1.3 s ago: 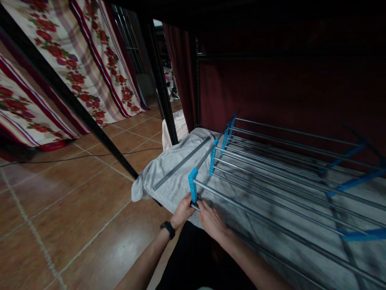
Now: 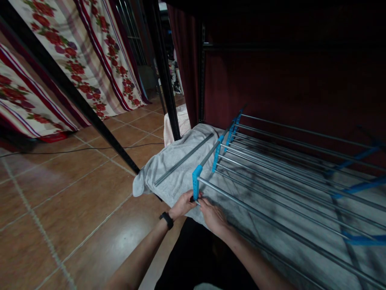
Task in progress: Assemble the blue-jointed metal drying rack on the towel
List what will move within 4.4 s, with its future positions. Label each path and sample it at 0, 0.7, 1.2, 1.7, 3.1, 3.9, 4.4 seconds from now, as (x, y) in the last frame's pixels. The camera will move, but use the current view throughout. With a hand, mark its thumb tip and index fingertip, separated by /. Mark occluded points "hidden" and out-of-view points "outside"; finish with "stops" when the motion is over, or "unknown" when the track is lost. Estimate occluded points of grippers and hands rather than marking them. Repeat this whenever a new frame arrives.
long gray metal rod: (259, 246) (260, 246) (261, 246) (262, 246) (268, 250) stops

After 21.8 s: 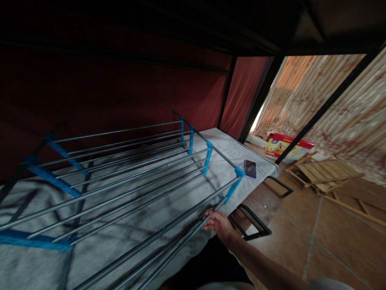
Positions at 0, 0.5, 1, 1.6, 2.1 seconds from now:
metal drying rack with blue joints: (136, 181) (136, 181) (136, 181) (136, 181) (135, 191)
long gray metal rod: (178, 246) (177, 247) (152, 272) (172, 250) (171, 251)
right hand: (209, 212)/(207, 215) (212, 209)/(210, 211) (200, 234)/(200, 244) (178, 252)/(169, 248) (178, 251)/(169, 248)

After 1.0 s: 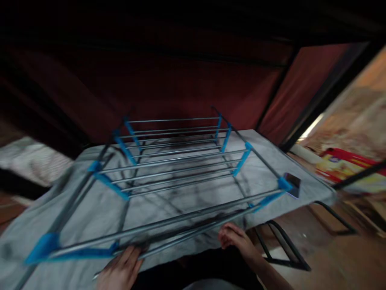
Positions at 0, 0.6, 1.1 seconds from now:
long gray metal rod: (178, 241) (196, 231) (195, 231)
left hand: (139, 259)/(145, 254) (133, 261)/(141, 249) (78, 248)/(105, 249)
right hand: (224, 229)/(221, 237) (200, 235)/(193, 228) (201, 234)/(194, 228)

